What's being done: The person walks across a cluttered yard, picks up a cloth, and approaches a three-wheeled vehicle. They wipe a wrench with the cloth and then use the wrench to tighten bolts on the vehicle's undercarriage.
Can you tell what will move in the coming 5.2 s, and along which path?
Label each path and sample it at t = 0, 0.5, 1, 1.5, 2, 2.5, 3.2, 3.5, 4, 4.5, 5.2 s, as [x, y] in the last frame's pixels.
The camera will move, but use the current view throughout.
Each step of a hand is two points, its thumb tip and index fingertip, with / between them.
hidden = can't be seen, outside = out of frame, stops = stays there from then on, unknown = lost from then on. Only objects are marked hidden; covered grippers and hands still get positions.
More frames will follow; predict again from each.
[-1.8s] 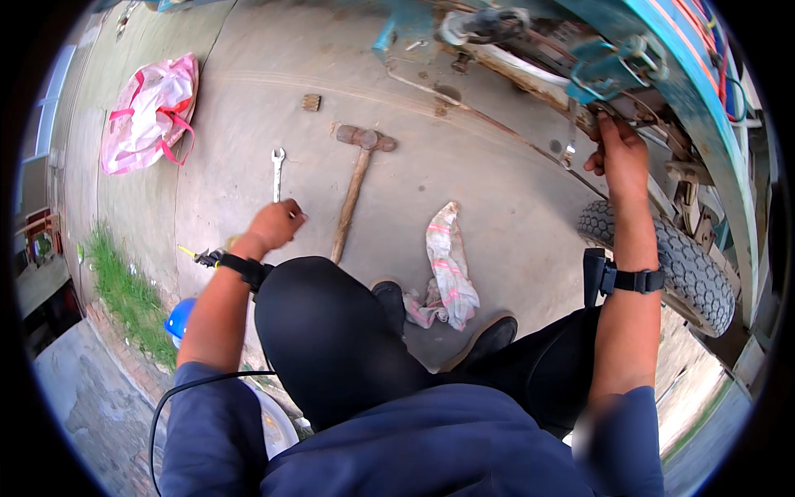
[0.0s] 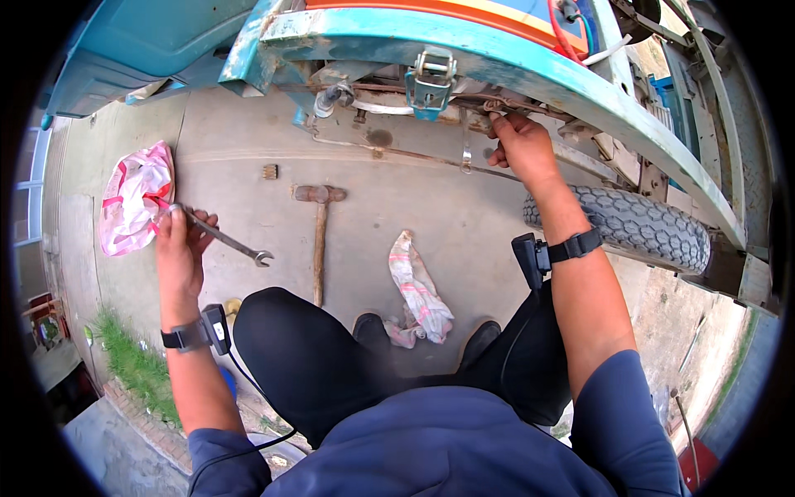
large silver combination wrench: [220, 235] [383, 252] [407, 230] [416, 231] [419, 234] [403, 240] [412, 226] [415, 224] [408, 219] [377, 191] [401, 145]
small silver wrench: [466, 142] [466, 142] [472, 133] [481, 134] [485, 135] [481, 135] [480, 133] [478, 130] [478, 127] [485, 130] [484, 131]
left hand: [173, 202]/[189, 203] [351, 174]/[371, 184] [403, 164]/[407, 171] [414, 166]/[418, 174] [418, 170]/[422, 178] [407, 200]/[416, 216] [415, 198]/[429, 216] [417, 198]/[432, 216] [409, 192]/[426, 208] [369, 163]/[394, 169] [380, 129]/[405, 135]
right hand: [488, 120]/[489, 138] [460, 173]/[463, 175] [466, 155]/[459, 159] [486, 147]/[474, 151] [489, 148]/[478, 150] [487, 148]/[474, 148] [483, 143]/[468, 141] [479, 134]/[463, 137] [481, 127]/[463, 139] [493, 132]/[478, 148] [492, 133]/[479, 149]

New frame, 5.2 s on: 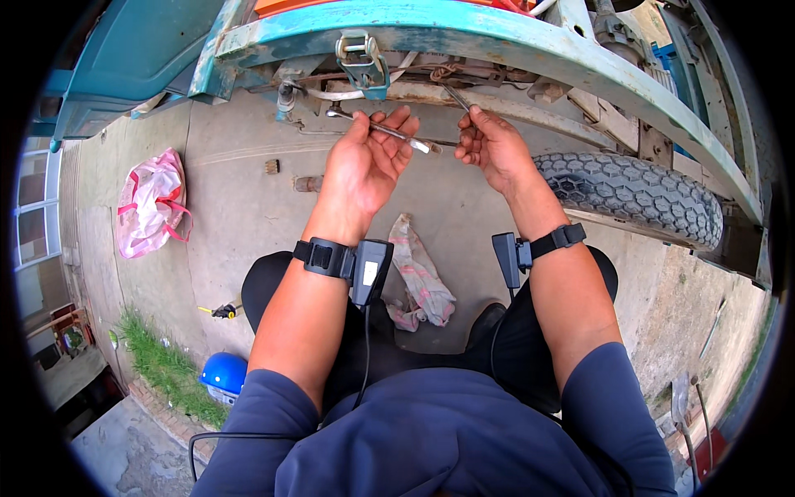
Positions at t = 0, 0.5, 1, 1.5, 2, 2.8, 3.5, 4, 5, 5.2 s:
large silver combination wrench: [383, 128] [371, 129] [381, 141] [370, 141] [369, 140] [368, 149] [332, 199] [314, 188] [323, 176] [323, 175]
left hand: [358, 114]/[382, 117] [350, 110]/[370, 117] [380, 124]/[393, 135] [379, 134]/[374, 141] [376, 131]/[367, 136] [361, 134]/[360, 145] [333, 209]/[336, 190] [311, 203]/[318, 192] [315, 192]/[332, 182] [316, 191]/[332, 181]

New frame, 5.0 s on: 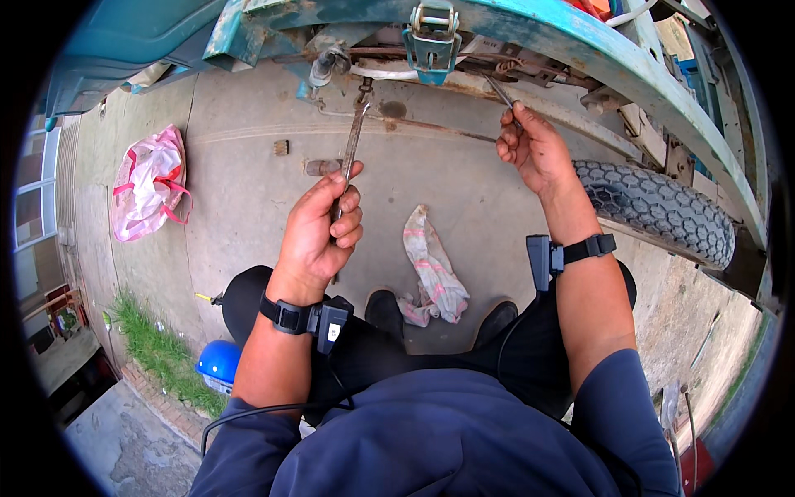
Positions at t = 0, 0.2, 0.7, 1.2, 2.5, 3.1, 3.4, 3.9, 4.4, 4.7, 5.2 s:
large silver combination wrench: [348, 162] [348, 161] [348, 158] [346, 157] [334, 155] [339, 150] [340, 147] [347, 139] [417, 130] [387, 131] [330, 138]
left hand: [339, 179]/[357, 169] [339, 178]/[357, 168] [339, 175]/[358, 166] [337, 171]/[357, 166] [334, 165]/[347, 158] [335, 158]/[350, 151] [338, 155]/[353, 150] [342, 142]/[362, 138] [451, 141]/[458, 143] [417, 158]/[412, 161] [327, 162]/[314, 162]

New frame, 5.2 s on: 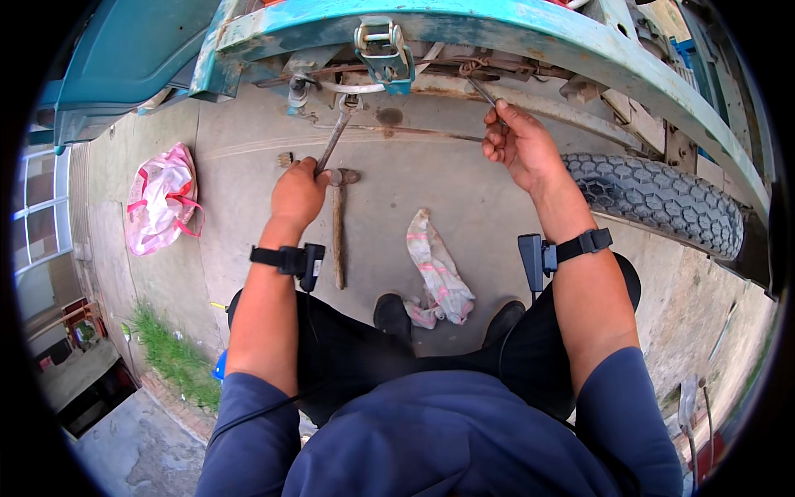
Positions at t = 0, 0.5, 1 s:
large silver combination wrench: [328, 149] [316, 147] [298, 139]
left hand: [326, 173]/[315, 173] [316, 174]/[308, 185] [258, 156]/[269, 157]

